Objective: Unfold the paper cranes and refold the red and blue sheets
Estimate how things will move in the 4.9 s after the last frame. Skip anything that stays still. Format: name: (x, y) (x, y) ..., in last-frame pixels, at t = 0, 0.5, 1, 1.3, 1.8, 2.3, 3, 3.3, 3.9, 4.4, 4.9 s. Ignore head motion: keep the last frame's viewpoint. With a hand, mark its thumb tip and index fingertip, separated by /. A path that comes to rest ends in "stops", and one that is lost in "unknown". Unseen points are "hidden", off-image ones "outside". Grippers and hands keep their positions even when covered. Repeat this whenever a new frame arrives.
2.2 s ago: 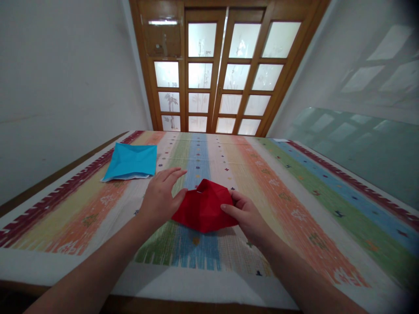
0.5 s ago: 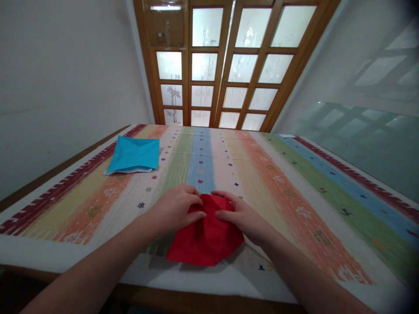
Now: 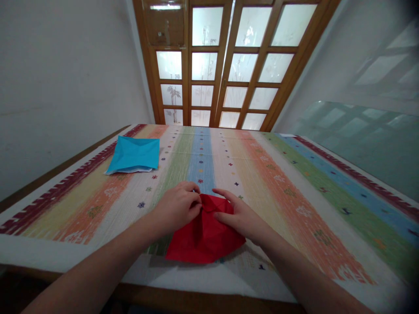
red origami paper sheet: (206, 229) (208, 226) (205, 224) (204, 221) (209, 214) (209, 224) (206, 223) (204, 228) (210, 209) (221, 215) (211, 205)
left hand: (198, 205)/(199, 211) (197, 196)/(196, 201) (183, 175)/(181, 179) (183, 182)/(181, 186) (201, 191)/(192, 167) (195, 193)/(194, 173) (191, 182)/(189, 178) (193, 183)/(190, 179) (192, 182)/(190, 178) (195, 183)/(193, 179) (201, 187)/(202, 191)
right hand: (216, 215)/(211, 191) (218, 213)/(213, 190) (218, 211)/(213, 191) (219, 211)/(213, 196) (222, 201)/(220, 183) (225, 207)/(218, 191) (220, 203)/(218, 199) (218, 209)/(214, 203) (237, 188)/(241, 193) (241, 184)/(242, 189) (245, 181)/(245, 185)

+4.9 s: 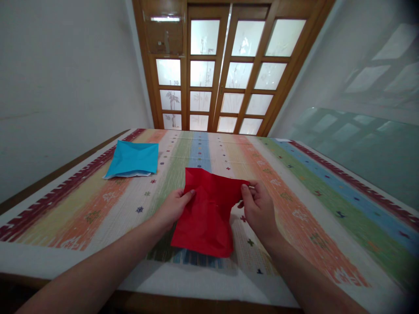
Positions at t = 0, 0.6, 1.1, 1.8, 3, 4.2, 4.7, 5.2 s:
red origami paper sheet: (209, 209) (208, 204) (210, 204) (216, 200) (212, 210) stops
left hand: (199, 191)/(201, 195) (195, 186)/(196, 193) (194, 185)/(196, 192) (189, 180)/(199, 191) (194, 186)/(193, 198) (201, 213)/(210, 201) (204, 222)/(201, 195) (203, 230)/(201, 196)
right hand: (242, 184)/(242, 189) (245, 182)/(245, 186) (244, 181)/(244, 186) (236, 184)/(231, 188) (231, 187)/(228, 199) (216, 207)/(207, 192) (216, 205)/(218, 190) (212, 202)/(207, 189)

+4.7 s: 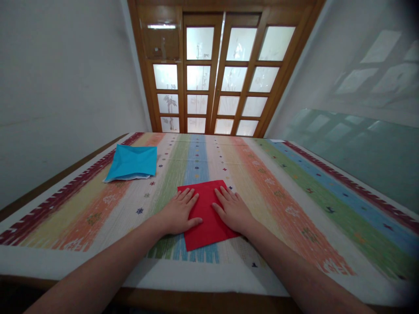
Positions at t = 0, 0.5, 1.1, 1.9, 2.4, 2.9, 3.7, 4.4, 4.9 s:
red origami paper sheet: (207, 210) (209, 211) (215, 208) (205, 179) (140, 160) (140, 163) stops
left hand: (203, 221)/(199, 196) (202, 229)/(199, 196) (211, 247)/(213, 220) (186, 182)/(194, 176) (119, 160)/(127, 157) (138, 183)/(147, 171) (187, 200)/(191, 190) (183, 198)/(188, 191) (160, 176)/(159, 168)
right hand: (214, 205)/(216, 191) (210, 202)/(205, 190) (236, 191)/(233, 180) (243, 188)/(238, 186) (240, 190)/(235, 189) (238, 192)/(233, 191) (235, 196)/(229, 196) stops

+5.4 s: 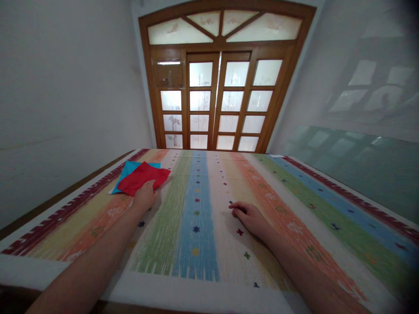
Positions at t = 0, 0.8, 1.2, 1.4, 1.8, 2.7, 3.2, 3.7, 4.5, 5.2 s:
red origami paper sheet: (143, 178) (172, 161) (220, 215) (219, 236) (210, 257) (208, 258) stops
left hand: (155, 190)/(154, 181) (156, 172)/(159, 168) (191, 211)/(190, 198) (191, 228)/(196, 216) (209, 250)/(210, 229) (196, 231)/(203, 217) (199, 234)/(208, 224) (198, 232)/(207, 224) (201, 232)/(208, 224) (209, 234)/(209, 228)
right hand: (235, 210)/(229, 210) (232, 199)/(226, 193) (243, 194)/(228, 199) (233, 212)/(227, 206) (228, 229)/(223, 223) (215, 247)/(211, 253) (214, 249)/(209, 254) (215, 250)/(213, 257) (214, 238)/(207, 231) (218, 238)/(214, 241)

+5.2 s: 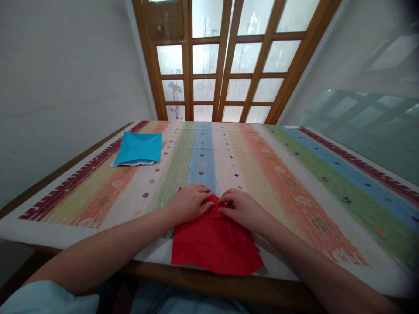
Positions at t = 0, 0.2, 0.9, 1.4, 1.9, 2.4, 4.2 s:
red origami paper sheet: (212, 229) (212, 228) (212, 228) (212, 228) (211, 228) (227, 209) (227, 215)
left hand: (213, 204)/(214, 198) (213, 205)/(213, 198) (212, 206)/(213, 199) (214, 206)/(213, 197) (214, 206)/(213, 197) (208, 202)/(207, 193) (197, 209)/(217, 207)
right hand: (222, 208)/(218, 210) (222, 210)/(217, 211) (221, 211)/(217, 200) (233, 214)/(238, 221) (251, 204)/(257, 215) (218, 272)/(219, 247) unknown

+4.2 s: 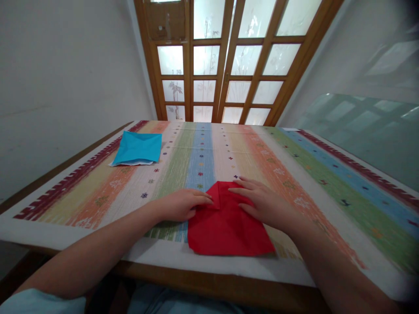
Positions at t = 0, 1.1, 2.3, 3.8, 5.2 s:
red origami paper sheet: (227, 217) (216, 236) (216, 236) (222, 243) (223, 240)
left hand: (196, 210)/(216, 208) (192, 204)/(196, 207) (194, 203)/(200, 202) (205, 214)/(212, 208) (201, 209)/(204, 209)

